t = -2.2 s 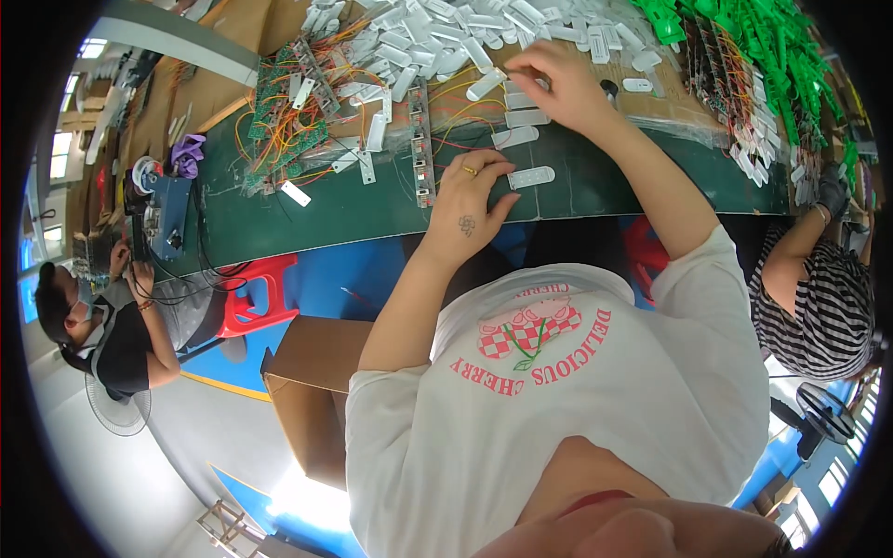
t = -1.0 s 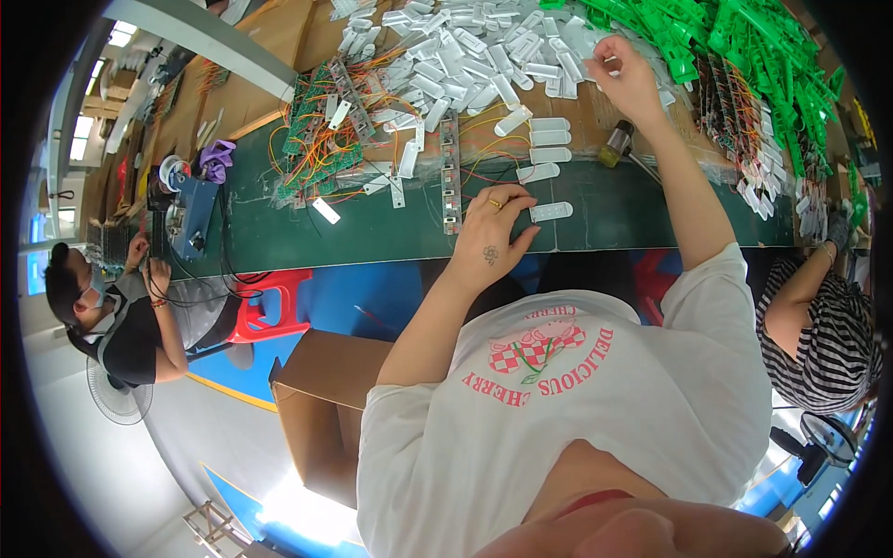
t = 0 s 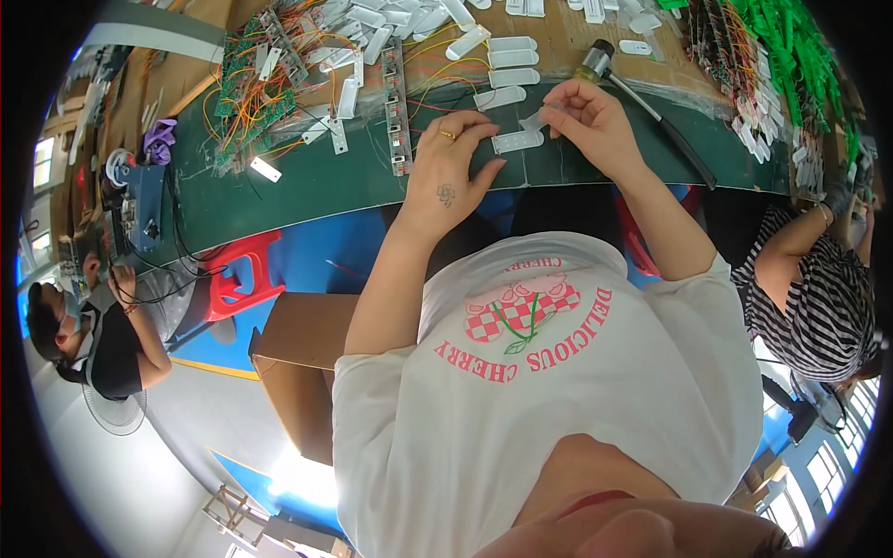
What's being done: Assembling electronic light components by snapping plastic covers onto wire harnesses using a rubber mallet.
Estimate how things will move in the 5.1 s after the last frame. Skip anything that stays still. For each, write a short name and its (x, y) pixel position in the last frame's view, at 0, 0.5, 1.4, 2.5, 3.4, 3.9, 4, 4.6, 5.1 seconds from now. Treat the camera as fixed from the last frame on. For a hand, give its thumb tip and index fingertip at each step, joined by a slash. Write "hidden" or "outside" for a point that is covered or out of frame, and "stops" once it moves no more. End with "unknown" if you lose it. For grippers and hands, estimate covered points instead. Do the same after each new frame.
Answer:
rubber mallet with yellow head: (645, 107) (645, 107) (645, 107) (645, 107) (623, 122) (563, 151) (579, 136) (630, 119) (630, 119)
circuit board strip with wired lights: (396, 107) (396, 107) (396, 107) (396, 107) (396, 107) (396, 107) (396, 107) (396, 110) outside
clear plastic cover: (534, 121) (532, 127) (520, 141) (511, 145) (521, 140) (521, 140) (521, 140) hidden hidden
right hand: (542, 117)/(543, 103) (543, 136)/(541, 127) (557, 151)/(548, 137) (523, 156)/(511, 144) (623, 129)/(624, 116) (573, 161)/(571, 146) (588, 145)/(588, 129) (407, 126)/(413, 70) (687, 36)/outside

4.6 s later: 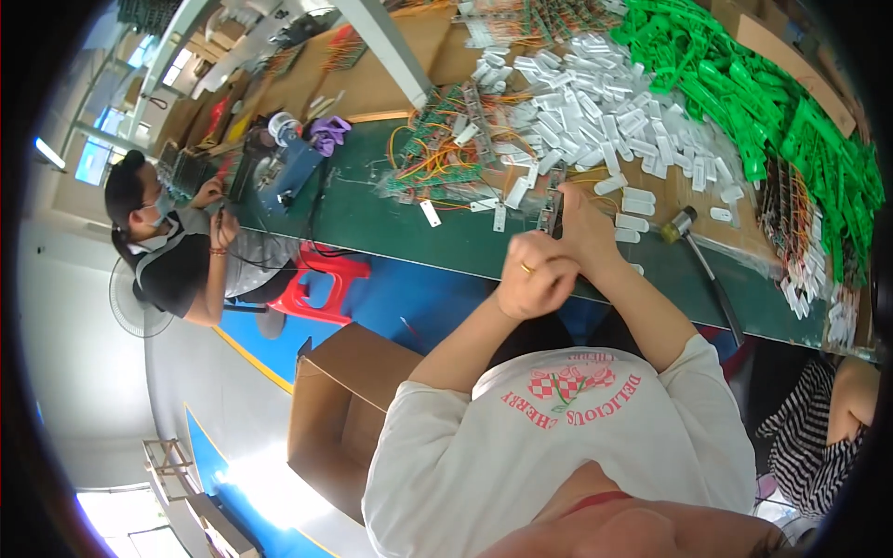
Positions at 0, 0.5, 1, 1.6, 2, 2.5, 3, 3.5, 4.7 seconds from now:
circuit board strip with wired lights: (551, 213) (761, 158) (774, 198) hidden hidden hidden hidden hidden hidden
circuit board strip with wired lights: hidden hidden hidden outside (578, 7) (706, 200) (595, 245) (549, 243) (552, 224)
white plastic light housing: hidden hidden hidden (695, 167) (671, 257) (716, 201) (668, 239) (650, 267) (647, 234)
left hand: (564, 262)/(570, 264) (465, 116)/(451, 109) (466, 114)/(446, 90) (493, 33)/(485, 8) (558, 43)/(559, 8) (669, 167)/(704, 157) (578, 258)/(599, 253) (536, 257)/(560, 248) (604, 244)/(605, 240)
right hand: (545, 229)/(565, 187) (756, 205)/(774, 169) (762, 181)/(767, 168) (684, 177)/(688, 159) (658, 261)/(662, 237) (689, 218)/(701, 204) (657, 243)/(671, 226) (641, 274)/(650, 259) (647, 242)/(647, 229)

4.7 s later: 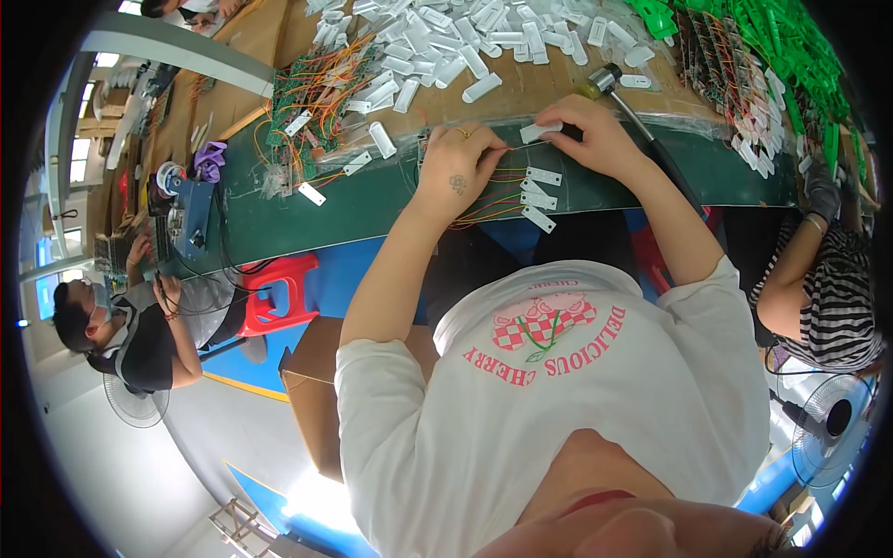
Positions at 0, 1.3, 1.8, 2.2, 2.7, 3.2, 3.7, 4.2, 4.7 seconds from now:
white plastic light housing: (540, 131) (531, 138) (530, 142) (529, 150) (523, 131) (533, 143) stops
left hand: (500, 158)/(499, 153) (504, 148)/(512, 139) (507, 141)/(501, 136) (508, 167)/(512, 144) (508, 161)/(510, 132) (517, 163)/(518, 138) (524, 156)/(524, 133) (507, 166)/(508, 142) (518, 155)/(520, 129)
right hand: (551, 139)/(546, 125) (550, 153)/(536, 140) (547, 158)/(533, 148) (544, 166)/(532, 154) (539, 157)/(536, 148) (625, 73)/(634, 59) (634, 61)/(635, 53) (591, 91)/(598, 90) (606, 85)/(611, 85)

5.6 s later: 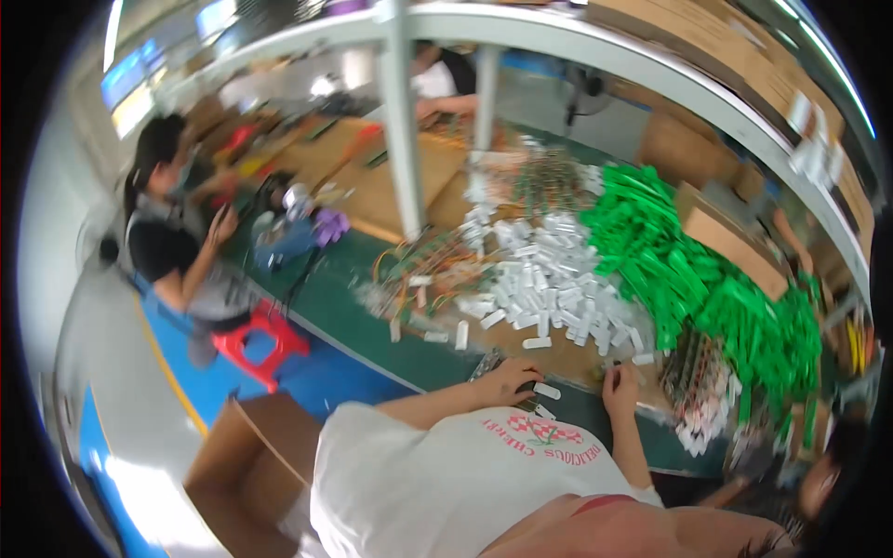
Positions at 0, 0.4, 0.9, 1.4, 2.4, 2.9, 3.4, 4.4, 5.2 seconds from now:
clear plastic cover: hidden hidden hidden hidden hidden hidden hidden (560, 391) (805, 252)
left hand: (529, 399)/(540, 383) (516, 390)/(528, 375) (526, 404)/(538, 389) (521, 394)/(534, 378) (513, 395)/(526, 380) (510, 387)/(523, 374) (509, 386)/(522, 371) (522, 397)/(534, 380) (521, 400)/(533, 383)
right hand: (610, 371)/(615, 375) (595, 368)/(601, 370) (609, 375)/(611, 379) (608, 366)/(611, 369) (595, 371)/(600, 377) (592, 366)/(598, 370) (596, 361)/(601, 360) (561, 396)/(561, 389) (784, 259)/(799, 258)

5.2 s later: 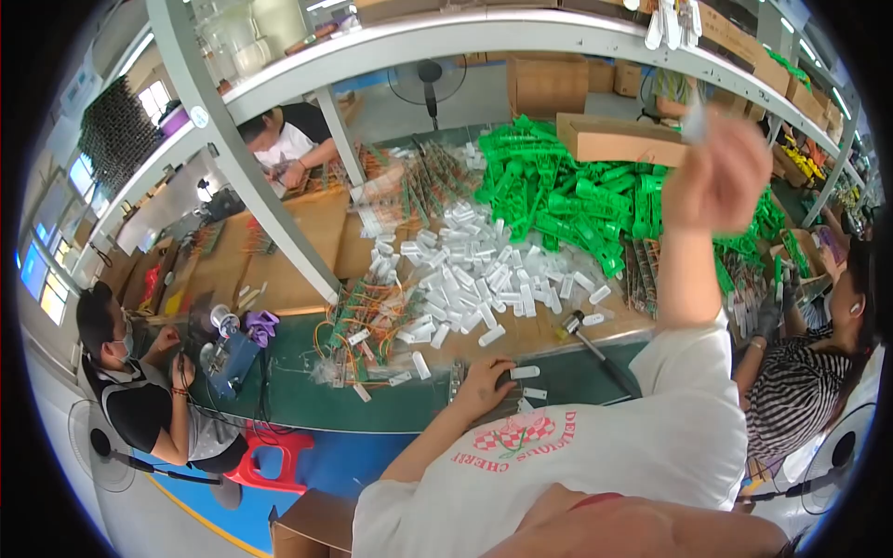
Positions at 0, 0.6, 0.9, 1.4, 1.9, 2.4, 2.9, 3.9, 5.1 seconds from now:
white plastic light housing: (525, 372) (525, 372) (525, 372) (525, 372) (525, 372) (519, 369) (523, 370) (524, 369) (516, 336)
clear plastic cover: hidden hidden (596, 292) (582, 289) (541, 357) (522, 368) (524, 370) (525, 369) (517, 336)
right hand: (673, 142)/(689, 132) (589, 237)/(588, 226) (591, 305)/(590, 298) (577, 302)/(586, 289) (552, 358)/(547, 350) (527, 377)/(521, 368) (561, 356)/(558, 339) (574, 353)/(574, 342) (536, 387)/(532, 377)

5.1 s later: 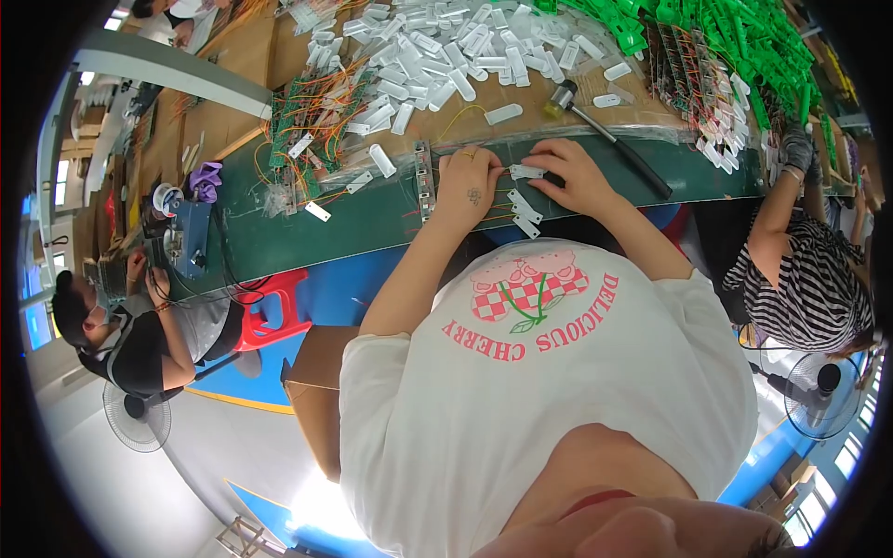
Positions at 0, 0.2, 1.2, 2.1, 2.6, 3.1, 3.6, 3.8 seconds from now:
white plastic light housing: (529, 172) (523, 170) stops
clear plastic cover: hidden hidden hidden hidden (622, 93) (513, 171) stops
left hand: (498, 173)/(495, 166) (497, 174)/(494, 166) (493, 184)/(492, 164) (496, 189)/(500, 164) stops
right hand: (536, 180)/(530, 166) (533, 182)/(526, 172) (527, 184)/(512, 173) (621, 95)/(621, 86) (618, 100)/(624, 99) (525, 182)/(517, 169) (519, 183)/(512, 173) (543, 156)/(535, 138)

